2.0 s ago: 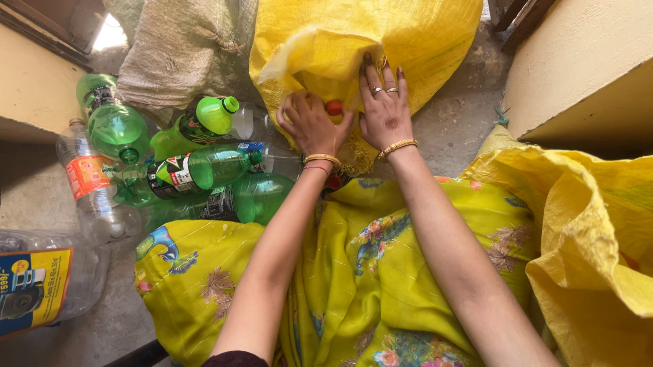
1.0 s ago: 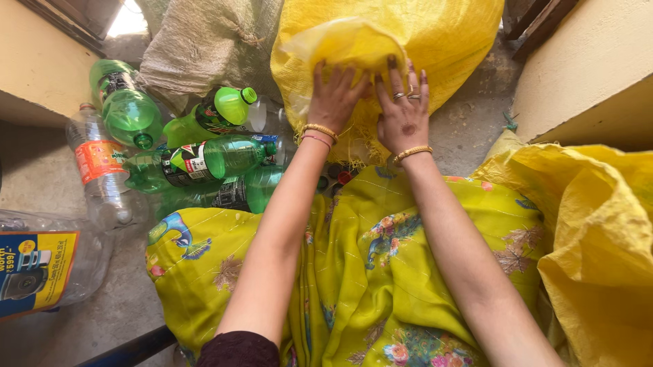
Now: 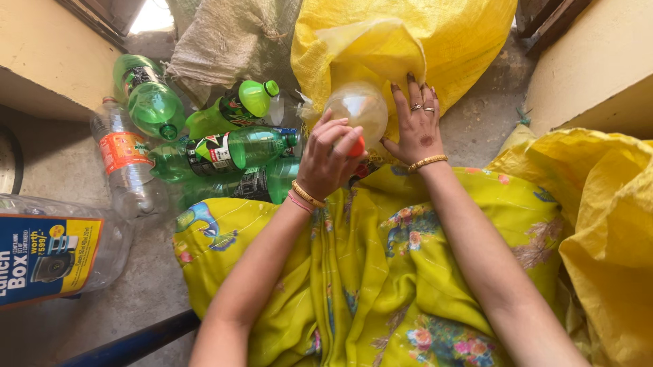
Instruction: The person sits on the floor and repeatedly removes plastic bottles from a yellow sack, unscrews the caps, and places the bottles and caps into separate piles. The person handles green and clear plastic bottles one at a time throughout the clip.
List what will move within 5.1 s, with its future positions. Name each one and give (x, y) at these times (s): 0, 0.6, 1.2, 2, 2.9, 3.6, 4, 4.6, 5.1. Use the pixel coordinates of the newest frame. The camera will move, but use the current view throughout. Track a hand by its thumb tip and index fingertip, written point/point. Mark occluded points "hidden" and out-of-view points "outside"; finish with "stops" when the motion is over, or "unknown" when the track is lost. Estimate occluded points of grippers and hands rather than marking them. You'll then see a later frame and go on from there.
yellow woven sack: (398, 51) (383, 47) (377, 56) stops
large clear plastic bottle: (356, 114) (347, 124) (382, 122) (376, 123) (377, 131) (390, 125) (398, 117) (401, 113) (419, 104)
red bottle cap: (355, 147) (282, 117) (285, 121) hidden hidden (323, 138) (311, 126) (312, 118) hidden
left hand: (365, 150)/(361, 131) (287, 124)/(277, 99) (293, 107)/(287, 125) (298, 113)/(296, 124) (301, 117)/(303, 131) (329, 126)/(317, 142) (307, 110)/(313, 127) (303, 110)/(314, 122) (307, 110)/(318, 133)
right hand: (383, 140)/(396, 85) (367, 155)/(387, 95) (398, 148)/(402, 97) (386, 151)/(400, 96) (384, 151)/(387, 112) (390, 153)/(390, 96) (381, 142)/(387, 96) (384, 135)/(391, 92) (390, 121)/(389, 96)

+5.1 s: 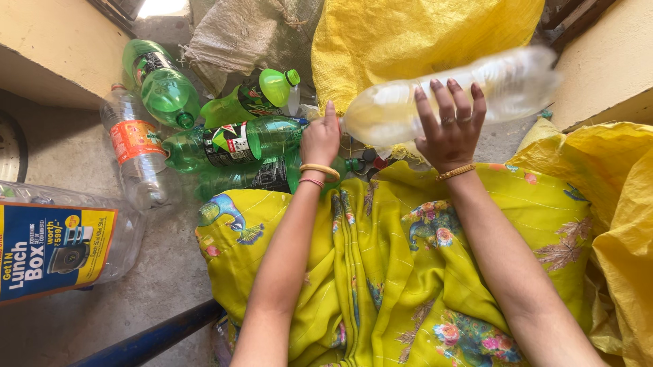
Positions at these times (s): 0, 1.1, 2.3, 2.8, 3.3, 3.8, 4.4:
large clear plastic bottle: (449, 99) (431, 106) (435, 106) stops
red bottle cap: hidden (339, 109) (340, 110) (339, 113) (343, 107) (349, 99) (342, 107)
left hand: (331, 102)/(338, 127) (348, 110)/(330, 88) (340, 105)/(329, 95) (352, 108)/(336, 117) (354, 105)/(341, 103) (351, 108)/(338, 85) (352, 106)/(340, 97)
right hand: (419, 116)/(422, 90) (405, 129)/(432, 82) (408, 126)/(433, 82) (408, 127)/(434, 82) (418, 125)/(440, 81) (412, 123)/(445, 80) (412, 126)/(437, 81)

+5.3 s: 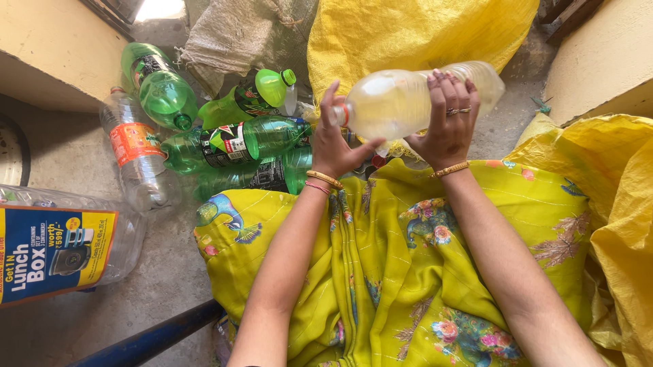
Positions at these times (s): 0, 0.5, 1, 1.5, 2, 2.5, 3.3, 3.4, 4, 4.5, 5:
yellow woven sack: (418, 46) (418, 46) (418, 46) (418, 46) (418, 46) (418, 46) (418, 46) (418, 46) (406, 59) (462, 42) (512, 44)
large clear plastic bottle: (420, 101) (362, 100) (325, 76) (302, 77) (244, 100) (220, 110) (204, 109) stops
left hand: (385, 141)/(337, 82) (387, 156)/(369, 123) (366, 121)/(377, 115) (344, 116)/(367, 91) (301, 107)/(290, 66) (303, 111)/(276, 81) (340, 119)/(318, 89) (349, 125)/(336, 100) (365, 141)/(371, 120) (370, 121)/(361, 101) (378, 146)/(380, 141)
right hand: (395, 121)/(432, 80) (401, 118)/(413, 85) (376, 152)/(424, 92) (401, 116)/(398, 104) (388, 127)/(392, 116) (388, 155)/(394, 127) (393, 157)/(407, 132) (393, 156)/(411, 126) (416, 112)/(441, 80) (409, 108)/(423, 95) (457, 108)/(442, 100)

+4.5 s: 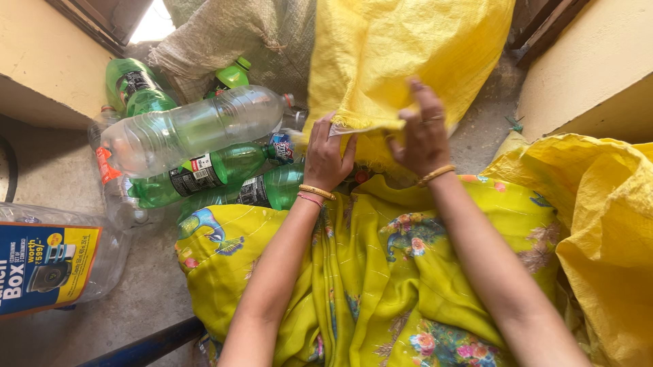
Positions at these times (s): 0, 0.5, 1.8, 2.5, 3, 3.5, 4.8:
yellow woven sack: (405, 71) (439, 74) (453, 43) (445, 35) (435, 6) (437, 8) (423, 47)
left hand: (353, 139)/(344, 120) (360, 162)/(362, 157) (366, 52)/(368, 10) (400, 60)/(423, 36) (406, 23)/(396, 15) (402, 12)/outside (361, 122)/(365, 88)
right hand: (389, 127)/(401, 115) (435, 127)/(421, 120) (405, 116)/(408, 77) (408, 111)/(445, 56) (464, 25)/(452, 9) (471, 38)/(484, 2) (473, 65)/(498, 59)

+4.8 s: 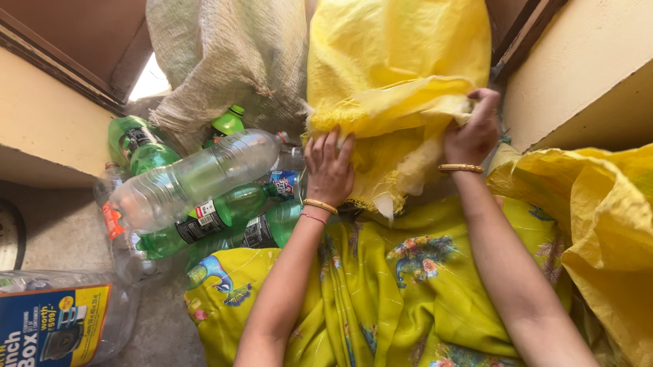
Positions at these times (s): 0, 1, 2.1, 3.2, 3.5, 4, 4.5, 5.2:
yellow woven sack: (396, 97) (389, 113) (393, 103) (397, 107) (390, 125) stops
small clear bottle with blue label: hidden hidden hidden (365, 165) (362, 163) (384, 173) (405, 190) (421, 201)
left hand: (349, 164)/(348, 133) (391, 179)/(390, 171) (437, 159)/(411, 136) (346, 186)/(317, 163) (366, 194)/(327, 172) (364, 193)/(332, 161) (339, 185)/(332, 190) (337, 180)/(339, 189)
right hand: (449, 100)/(471, 92) (437, 125)/(429, 114) (440, 156)/(429, 134) (429, 168)/(428, 143) (406, 150)/(398, 148) (390, 201)/(391, 151) (404, 200)/(401, 165) (414, 196)/(428, 176)

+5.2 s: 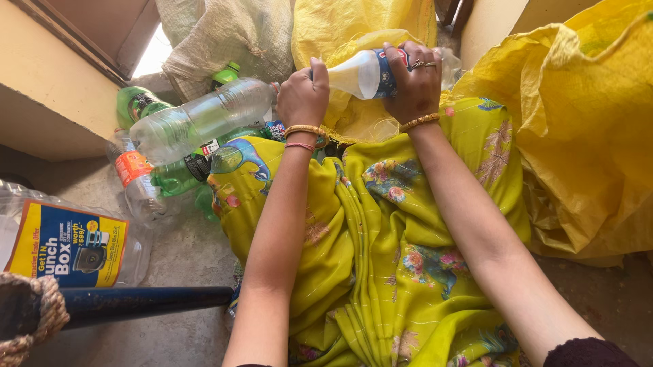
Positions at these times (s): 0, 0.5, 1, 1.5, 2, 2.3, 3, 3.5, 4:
small clear bottle with blue label: (386, 73) (380, 95) (385, 83) (371, 69) (376, 69) (367, 69) stops
left hand: (316, 54)/(320, 77) (368, 67)/(346, 87) (322, 66)/(322, 92) (330, 55)/(320, 69) (310, 65)/(315, 91) (315, 59)/(314, 85) (313, 68)/(309, 54) (313, 65)/(312, 59) (310, 68)/(313, 66)
right hand: (381, 78)/(387, 44) (363, 119)/(374, 70) (367, 89)/(376, 56) (363, 88)/(370, 48) (366, 68)/(368, 42) (359, 76)/(367, 44) (355, 77)/(359, 49) (357, 74)/(361, 46) (358, 75)/(363, 45)

